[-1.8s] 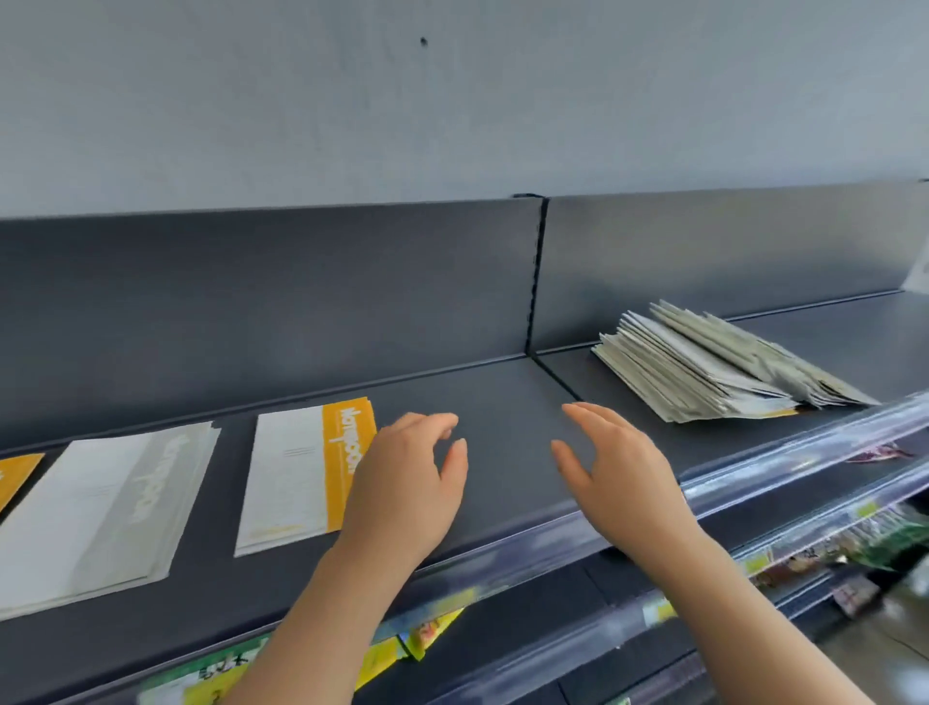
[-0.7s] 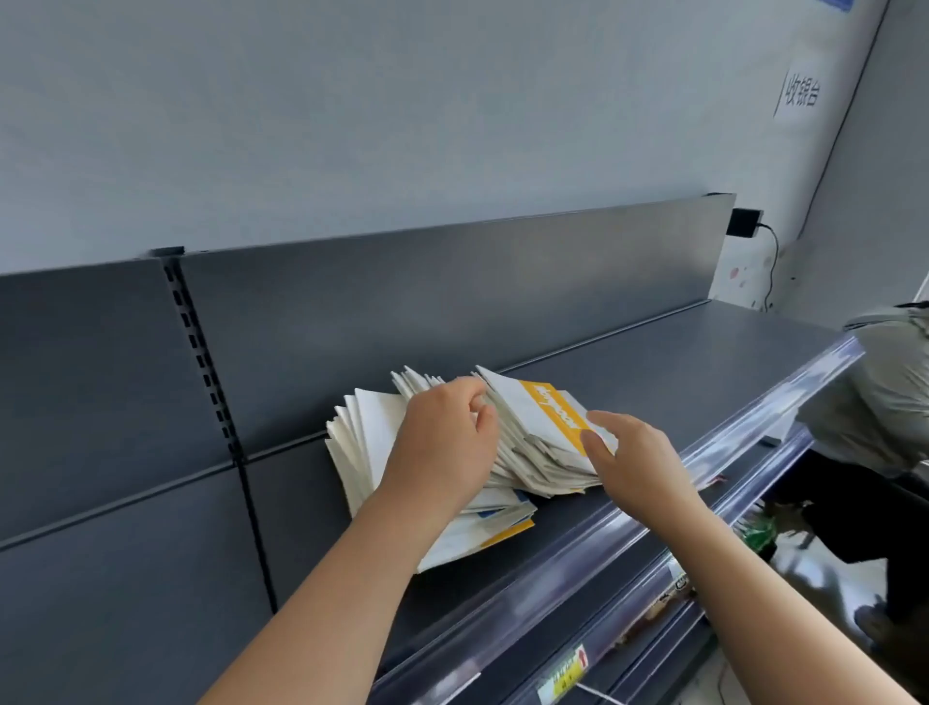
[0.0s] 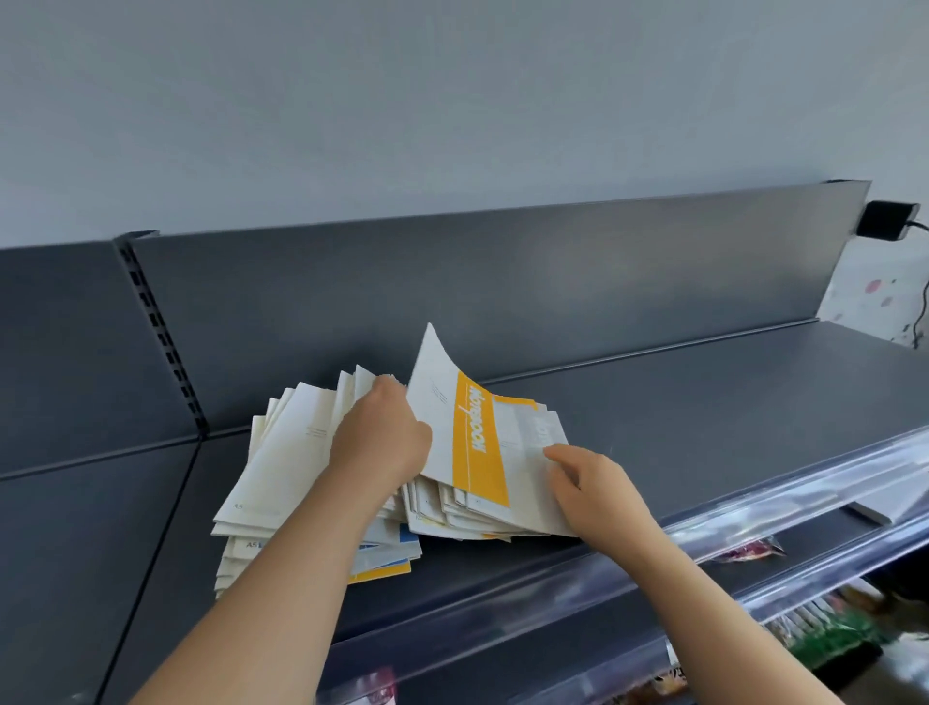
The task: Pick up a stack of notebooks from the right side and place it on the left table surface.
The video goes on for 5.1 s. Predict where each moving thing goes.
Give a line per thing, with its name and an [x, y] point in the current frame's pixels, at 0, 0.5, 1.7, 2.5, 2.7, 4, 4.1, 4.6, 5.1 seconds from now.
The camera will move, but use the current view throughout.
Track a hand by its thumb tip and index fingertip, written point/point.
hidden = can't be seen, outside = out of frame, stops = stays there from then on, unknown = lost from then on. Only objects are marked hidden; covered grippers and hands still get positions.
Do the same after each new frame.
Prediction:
yellow and grey notebook stack: [473, 436] [470, 453] [461, 458] [402, 411] [321, 418] outside outside outside outside
left hand: [411, 417]/[401, 402] [414, 442]/[402, 422] [408, 453]/[397, 423] [321, 453]/[331, 400] [210, 478]/[229, 420] outside outside outside outside
right hand: [556, 460]/[541, 458] [555, 457]/[527, 434] [561, 469]/[539, 443] [461, 435]/[469, 398] [375, 432]/[377, 387] outside outside outside outside

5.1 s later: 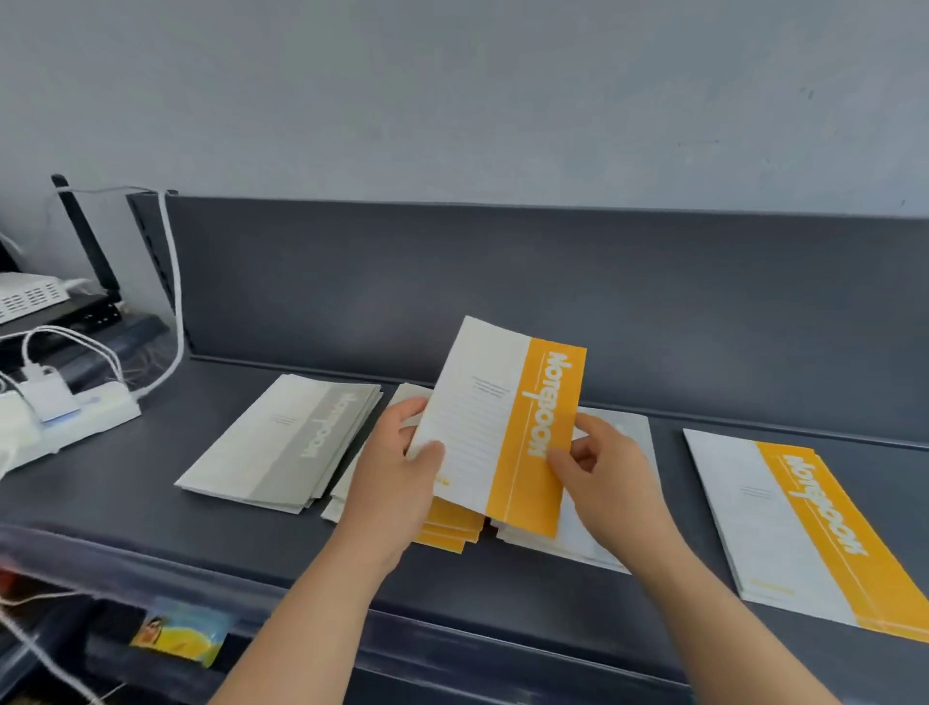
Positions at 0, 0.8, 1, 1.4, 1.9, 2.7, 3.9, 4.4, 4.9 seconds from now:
yellow and grey notebook stack: [501, 424] [433, 457] [445, 451] stops
left hand: [434, 442]/[440, 399] [374, 450]/[368, 416] [411, 437]/[414, 406] [598, 475]/[610, 443] outside outside outside outside outside
right hand: [551, 443]/[560, 409] [481, 444]/[487, 443] [511, 441]/[523, 414] [702, 515]/[716, 479] outside outside outside outside outside

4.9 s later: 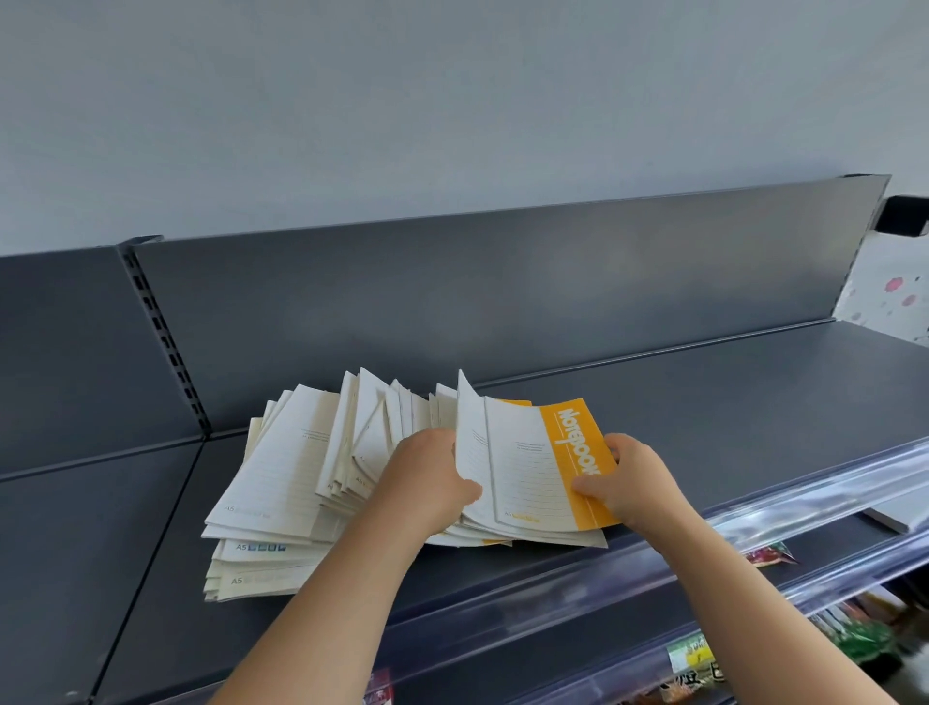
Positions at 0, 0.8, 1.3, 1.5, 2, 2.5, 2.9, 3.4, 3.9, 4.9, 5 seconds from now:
yellow and grey notebook stack: [534, 462] [503, 463] [483, 466] [473, 452] [361, 403] outside outside outside outside outside outside
left hand: [471, 478]/[466, 469] [450, 448]/[440, 438] [424, 439]/[414, 426] [415, 439]/[414, 422] [269, 413]/[292, 376] outside outside outside outside outside outside
right hand: [571, 473]/[588, 444] [560, 474]/[570, 447] [560, 464]/[547, 449] [537, 463]/[537, 436] [411, 392]/[421, 357] outside outside outside outside outside outside

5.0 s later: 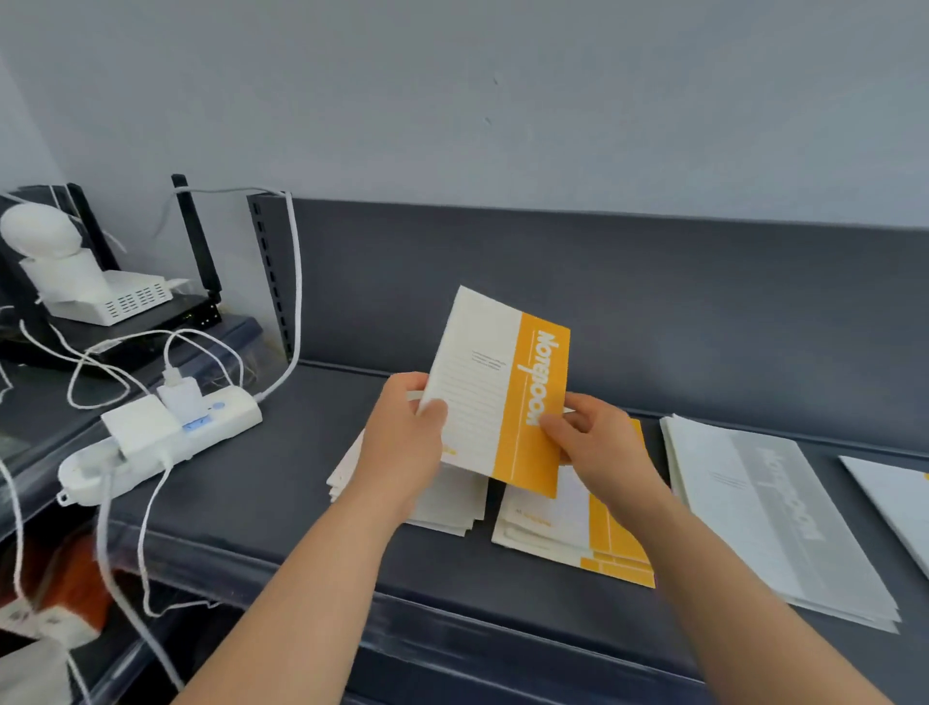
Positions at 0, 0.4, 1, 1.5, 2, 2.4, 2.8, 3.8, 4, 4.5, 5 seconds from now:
yellow and grey notebook stack: [493, 391] [571, 469] [544, 454] stops
left hand: [434, 400]/[441, 377] [527, 468]/[532, 449] [687, 464]/[678, 442] outside outside outside outside outside outside outside outside
right hand: [542, 408]/[538, 395] [624, 467]/[630, 469] [765, 482]/[767, 443] outside outside outside outside outside outside outside outside

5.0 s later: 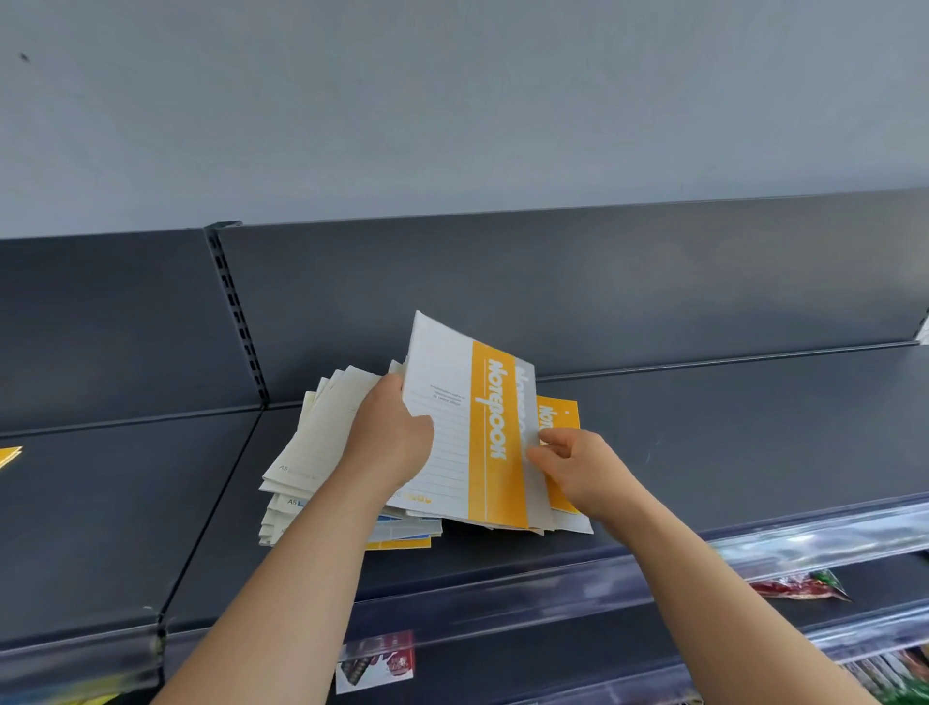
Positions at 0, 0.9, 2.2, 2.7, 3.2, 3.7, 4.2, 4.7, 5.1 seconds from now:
yellow and grey notebook stack: [469, 429] [242, 396] outside outside outside outside outside outside outside
left hand: [419, 413]/[433, 396] [111, 412]/[104, 376] outside outside outside outside outside outside outside
right hand: [531, 443]/[534, 430] [308, 380]/[329, 369] [47, 470]/[72, 451] outside outside outside outside outside outside

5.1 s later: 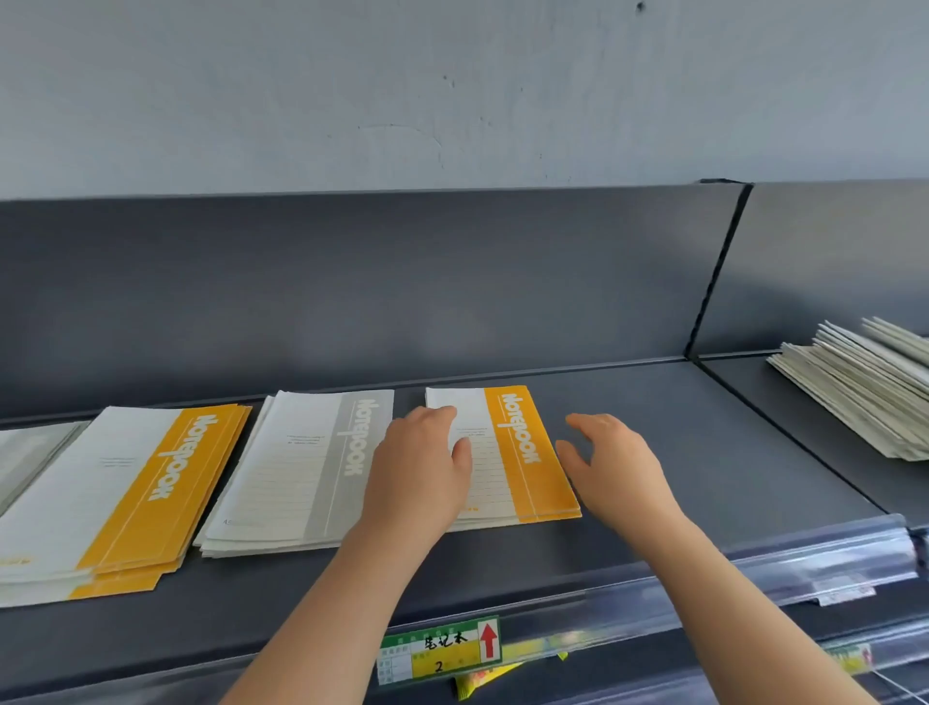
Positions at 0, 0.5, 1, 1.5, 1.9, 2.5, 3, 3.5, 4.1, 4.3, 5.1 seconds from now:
yellow and white notebook stack: hidden outside outside outside outside outside outside outside outside [861, 377] [556, 439]
left hand: [465, 423]/[453, 389] [641, 424]/[626, 391] outside/[909, 394] outside outside outside outside outside outside [879, 409]/[866, 372] [526, 476]/[532, 446]
right hand: [561, 433]/[568, 406] [749, 446]/[756, 411] outside outside outside outside outside outside outside outside [621, 434]/[606, 408]

